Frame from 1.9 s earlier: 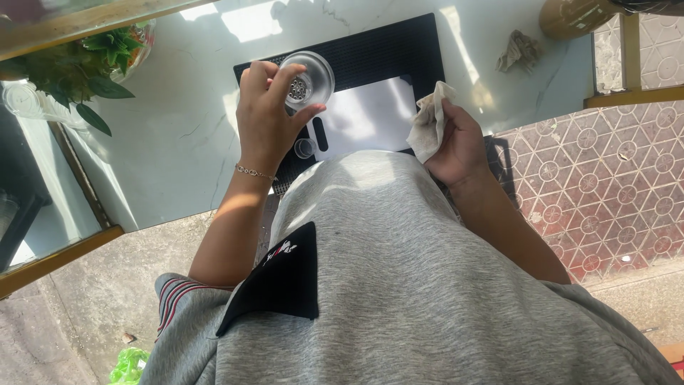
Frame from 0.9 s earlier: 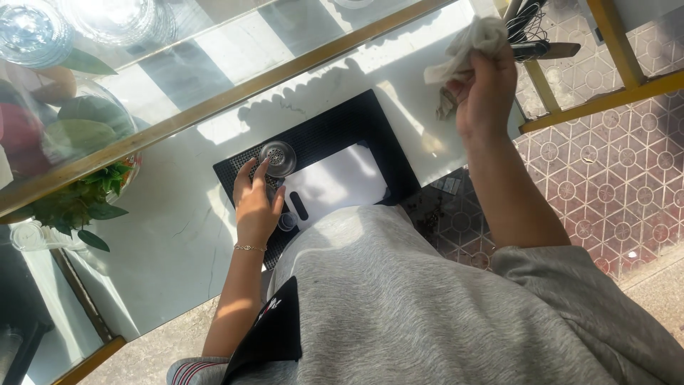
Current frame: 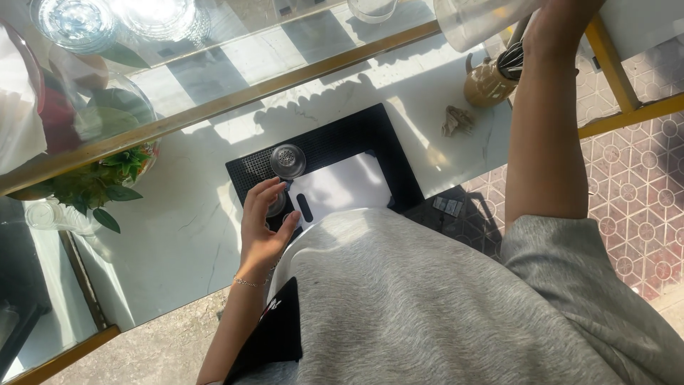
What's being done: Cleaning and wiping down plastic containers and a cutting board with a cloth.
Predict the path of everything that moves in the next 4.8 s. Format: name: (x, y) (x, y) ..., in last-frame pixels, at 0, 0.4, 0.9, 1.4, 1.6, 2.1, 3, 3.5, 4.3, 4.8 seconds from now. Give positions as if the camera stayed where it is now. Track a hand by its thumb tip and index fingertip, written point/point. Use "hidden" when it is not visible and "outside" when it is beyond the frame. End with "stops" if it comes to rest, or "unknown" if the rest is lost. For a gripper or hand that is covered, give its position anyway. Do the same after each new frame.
white wiping cloth: (416, 86) (372, 95) (316, 221) (330, 162) (348, 107) (314, 209) (325, 162) (308, 203) (340, 187) (387, 158)
clear plastic shaker cup: (481, 19) (327, 171) (286, 160) (302, 173) (301, 179) (305, 177) (323, 183) (308, 185) (339, 182) (343, 219)
left hand: (299, 213)/(286, 186) (320, 216)/(313, 154) (257, 200)/(289, 148) (269, 212)/(303, 152) (259, 214)/(315, 160) (254, 210)/(324, 165) (266, 209)/(339, 177) (259, 210)/(333, 182) (339, 244)/(306, 167) (343, 254)/(302, 193)
right hand: (531, 22)/outside (369, 127)/(367, 88) (319, 246)/(300, 218) (314, 182)/(299, 161) (353, 121)/(356, 106) (311, 241)/(310, 209) (321, 209)/(332, 194) (311, 218)/(324, 203) (329, 220)/(342, 203) (416, 150)/(412, 139)

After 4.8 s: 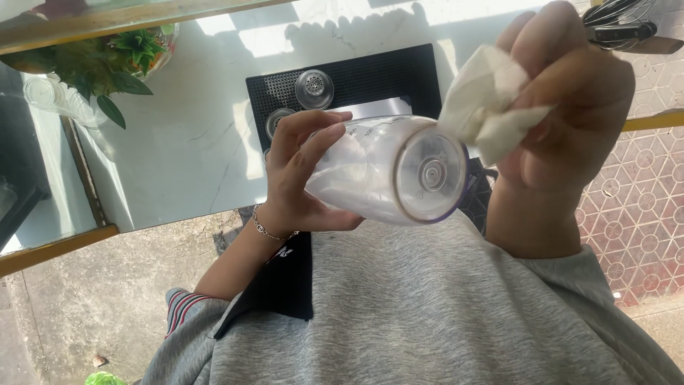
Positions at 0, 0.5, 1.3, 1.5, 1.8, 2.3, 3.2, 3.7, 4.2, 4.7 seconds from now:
white wiping cloth: (488, 104) (424, 108) (336, 173) (332, 179) (362, 191) (364, 193) (375, 179) (353, 169) (382, 167) (401, 137)
clear plastic shaker cup: (385, 169) (286, 88) (334, 166) (330, 167) (332, 178) (325, 189) (311, 186) (305, 160) (322, 148) (360, 132)
left hand: (374, 208)/(345, 128) (274, 141)/(309, 71) (360, 217)/(368, 118) (345, 233)/(340, 115) (344, 237)/(333, 126) (339, 240)/(317, 132) (335, 233)/(305, 137) (341, 206)/(300, 113) (353, 206)/(342, 116) (370, 180)/(324, 107)
right hand: (544, 99)/(535, 83) (456, 128)/(441, 126) (405, 155)/(370, 149) (418, 182)/(359, 152) (440, 197)/(361, 162) (408, 191)/(380, 175) (394, 180)/(366, 157) (442, 150)/(363, 129) (400, 176)/(392, 153) (358, 181)/(382, 82)

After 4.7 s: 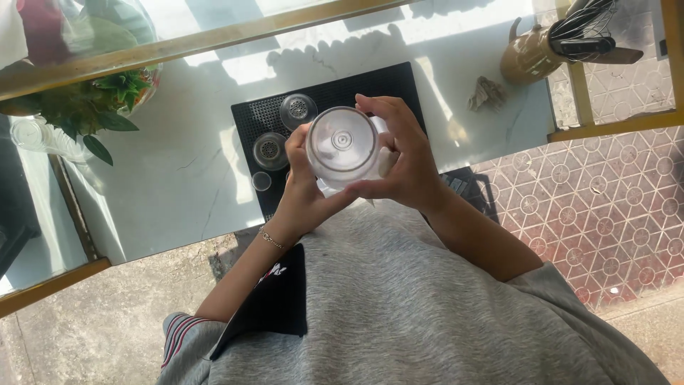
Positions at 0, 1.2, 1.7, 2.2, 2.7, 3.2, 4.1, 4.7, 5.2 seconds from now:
white wiping cloth: (383, 150) outside hidden hidden hidden hidden (471, 99) stops
clear round strainer lid: (298, 110) (298, 110) (298, 110) (298, 110) (298, 110) (298, 110) (312, 93) hidden hidden
clear round strainer lid: (271, 151) (271, 151) (271, 148) (326, 134) hidden hidden hidden hidden hidden
left hand: (359, 192)/(310, 125) (269, 167)/(244, 146) (295, 174)/(259, 134) (331, 157)/(307, 116) (315, 157)/(301, 126) (307, 162)/(291, 135) (285, 177)/(281, 158) (278, 170)/(279, 163) (279, 173)/(276, 161)
right hand: (344, 193)/(362, 100) outside (308, 164)/(298, 136) (321, 148)/(326, 102) unknown

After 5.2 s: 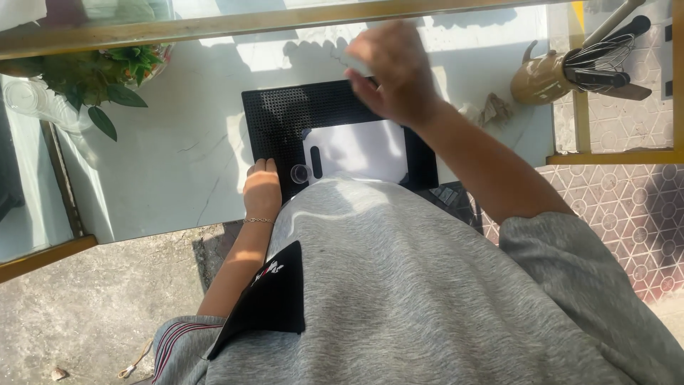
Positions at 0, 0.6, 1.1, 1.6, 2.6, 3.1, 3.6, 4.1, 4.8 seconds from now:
small clear plastic cap: hidden (280, 166) (368, 37) outside outside stops
small clear plastic cap: (300, 173) (316, 152) outside outside outside stops
left hand: (274, 173)/(273, 161) (283, 173)/(276, 154) (371, 56)/(370, 2) outside (392, 270)/(375, 142) (373, 153)/(384, 119) (365, 167)/(379, 139) (362, 170)/(371, 135) (352, 154)/(356, 130)
right hand: (348, 71)/(353, 53) (323, 172)/(310, 154) outside outside outside (340, 156)/(335, 123) (332, 178)/(319, 146) (331, 176)/(319, 147) (342, 159)/(342, 120)

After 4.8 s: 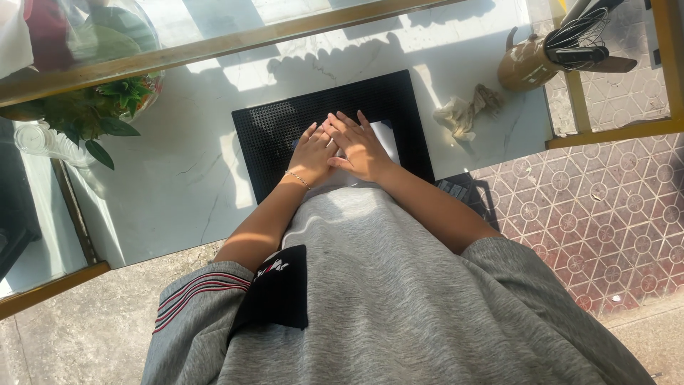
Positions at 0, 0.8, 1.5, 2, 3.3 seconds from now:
left hand: (339, 163)/(340, 140) (338, 160)/(321, 124) (338, 159)/(321, 124) (338, 159)/(321, 123) (308, 157)/(292, 130)
right hand: (327, 167)/(323, 131) (338, 183)/(342, 127) (337, 182)/(342, 127) (337, 181)/(342, 126) (370, 153)/(390, 103)

